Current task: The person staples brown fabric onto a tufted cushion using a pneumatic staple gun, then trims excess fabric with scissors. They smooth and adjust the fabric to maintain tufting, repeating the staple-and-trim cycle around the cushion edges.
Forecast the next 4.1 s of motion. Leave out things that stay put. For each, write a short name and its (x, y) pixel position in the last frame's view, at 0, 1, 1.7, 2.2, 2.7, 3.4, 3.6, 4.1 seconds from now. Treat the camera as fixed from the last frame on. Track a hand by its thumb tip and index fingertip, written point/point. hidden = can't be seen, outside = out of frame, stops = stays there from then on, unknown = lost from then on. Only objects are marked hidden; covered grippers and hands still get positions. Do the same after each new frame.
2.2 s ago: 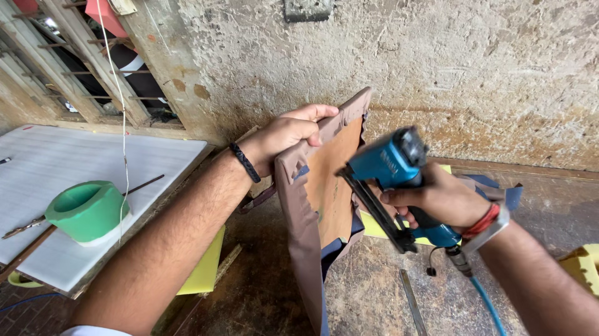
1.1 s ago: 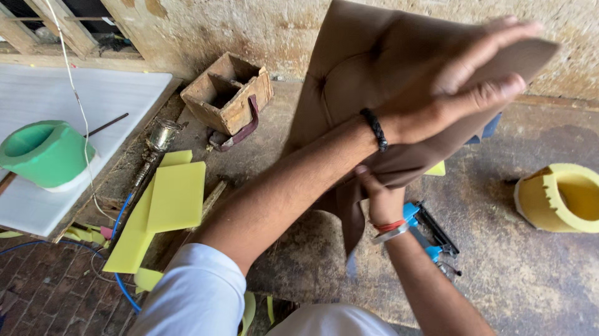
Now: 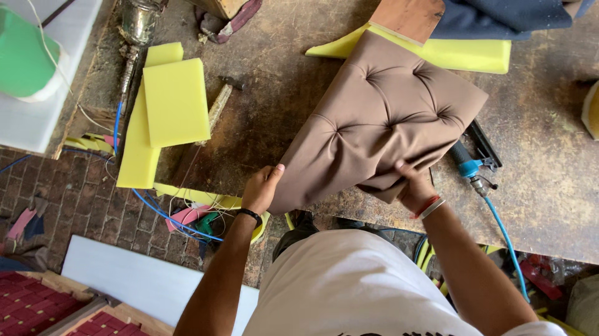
brown tufted cushion panel with plywood back: (384, 126) (359, 168) (359, 169) (330, 119) (313, 158) (311, 136) stops
left hand: (281, 166)/(278, 179) (319, 223)/(337, 207) (328, 223)/(332, 200) (311, 196)/(311, 178) (274, 191)/(270, 183) (208, 195)/(208, 188) (203, 200)/(205, 193) (185, 209)/(186, 204)
right hand: (398, 161)/(389, 159) (338, 223)/(342, 217) (363, 219)/(371, 215) (312, 186)/(324, 176) (266, 243)/(264, 222) (265, 190)/(266, 181) (258, 176)/(258, 171) (231, 169)/(229, 166)

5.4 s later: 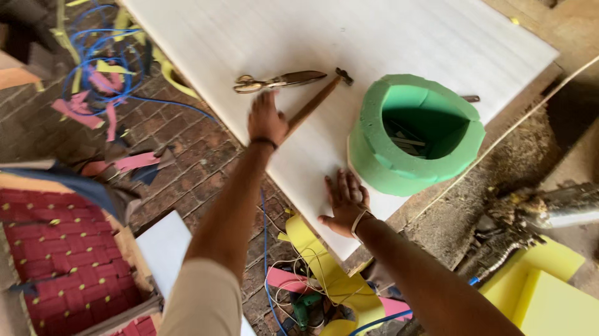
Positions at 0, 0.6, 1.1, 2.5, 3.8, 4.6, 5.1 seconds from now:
large brass-handled scissors: (276, 81) (241, 112) outside outside outside outside outside
left hand: (279, 109)/(275, 86) (241, 130)/(236, 127) outside outside outside outside outside
right hand: (322, 221)/(328, 177) (313, 229)/(319, 181) outside outside outside outside outside

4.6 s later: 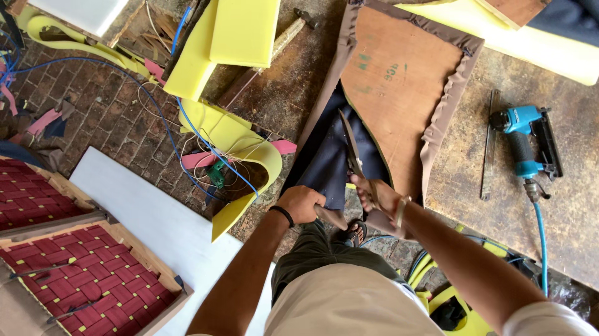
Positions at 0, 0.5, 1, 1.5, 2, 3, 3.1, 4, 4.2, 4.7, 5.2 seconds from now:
brown tufted cushion panel with plywood back: (388, 107) (386, 102) (388, 104) (391, 99) (391, 100) (381, 110) (381, 110) (378, 110) (380, 103) (377, 92) (364, 79)
large brass-handled scissors: (357, 163) (339, 139) (324, 126) (332, 129) (324, 113) (363, 119) (381, 137) (421, 277) (432, 245) (411, 201) (392, 164)
left hand: (314, 209)/(320, 208) (291, 208)/(294, 208) (255, 200)/(260, 197) (317, 99)/(315, 94) (298, 90)/(296, 91) (263, 104)/(254, 88) (293, 115)/(287, 104) (337, 108)/(334, 90) (342, 174)/(342, 164) (314, 184)/(305, 182) (302, 170)/(302, 166)
right hand: (350, 180)/(361, 195) (329, 154)/(343, 168) (312, 136)/(322, 156) (324, 151)/(325, 172) (312, 142)/(318, 159) (356, 147)/(352, 167) (369, 164)/(362, 183) (393, 283)/(385, 294) (407, 257)/(402, 271) (405, 225)/(414, 237) (389, 187)/(394, 199)

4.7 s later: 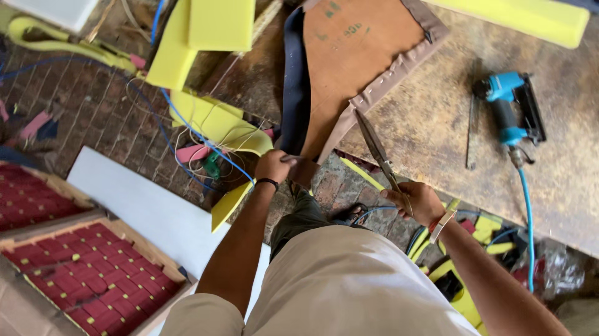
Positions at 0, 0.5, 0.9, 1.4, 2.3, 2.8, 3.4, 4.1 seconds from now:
brown tufted cushion panel with plywood back: (351, 61) (336, 48) (340, 50) (350, 59) outside (378, 76) (372, 78) (368, 83)
large brass-handled scissors: (386, 166) (368, 131) (359, 120) (440, 152) (446, 130) stops
left hand: (295, 161)/(286, 159) (281, 147)/(283, 144) (279, 145)/(280, 146) (302, 114)/(294, 122) (382, 94)/(382, 90) (334, 133)/(347, 114) (340, 131)/(348, 125) (339, 134)/(347, 118)
right hand: (384, 193)/(394, 204) (367, 157)/(372, 169) (355, 141)/(359, 158) (420, 165)/(423, 181) (433, 74)/(392, 80) (357, 147)/(359, 148) (345, 143)/(351, 135) (356, 148)/(358, 149)

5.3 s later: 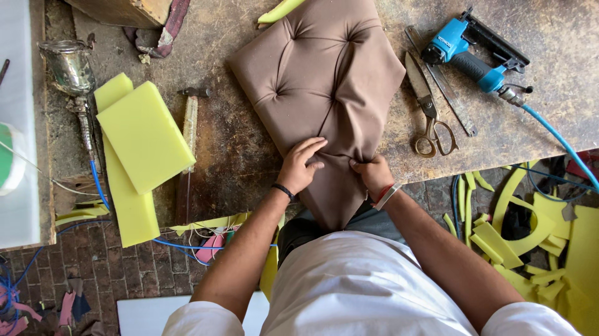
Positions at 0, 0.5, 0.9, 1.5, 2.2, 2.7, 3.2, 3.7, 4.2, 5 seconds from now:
brown tufted cushion panel with plywood back: (320, 98) (318, 93) (321, 94) (326, 88) (396, 143) (409, 134) (429, 121) (429, 117) (439, 93) (239, 54)
left hand: (323, 164)/(326, 140) (316, 151)/(324, 144) (320, 161)/(328, 155) (340, 197)/(298, 186) (415, 132)/(392, 73) (405, 129)/(395, 110) (422, 131)/(423, 95) (413, 128)/(432, 120) (416, 104)/(440, 92) (230, 36)/(237, 78)
right hand: (348, 157)/(346, 158) (329, 166)/(327, 153) (349, 164)/(364, 159) (344, 153)/(351, 151) (410, 118)/(399, 112) (425, 110)/(423, 106) (454, 130)/(456, 120) (459, 149)/(425, 126) (457, 91)/(420, 84) (230, 50)/(222, 74)

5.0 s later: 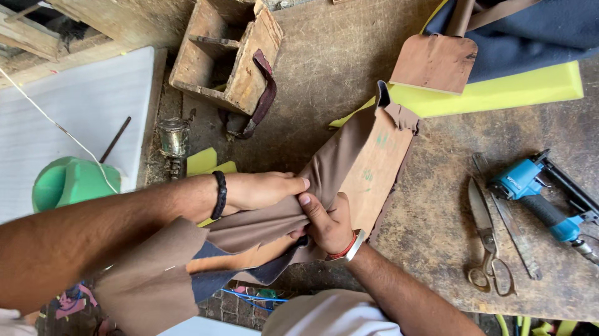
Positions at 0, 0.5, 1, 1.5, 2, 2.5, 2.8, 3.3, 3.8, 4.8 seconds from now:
brown tufted cushion panel with plywood back: (314, 196) (356, 236) (355, 249) (352, 254) (358, 236) (367, 222) (371, 234) (365, 234) (370, 227) (397, 240)
blue pneumatic staple gun: (543, 196) (550, 193) (476, 234) (418, 253) (502, 213) (555, 219) stops
left hand: (308, 182)/(308, 213) (337, 244)/(323, 239) (344, 243)/(319, 216) (348, 250)/(328, 214) (337, 244)/(329, 214) (327, 294)/(348, 226) (358, 274)/(354, 246) (371, 256)/(387, 212) (383, 236)/(384, 232) (392, 259)/(402, 260)
right hand: (307, 197)/(295, 209) (514, 204)/(579, 182) (478, 272)/(461, 238) (428, 293)/(431, 292) (485, 227)/(494, 221) (469, 202)/(457, 196) (421, 235)/(417, 234) (396, 243)/(394, 228) (409, 264)/(396, 243) (438, 304)/(441, 296)

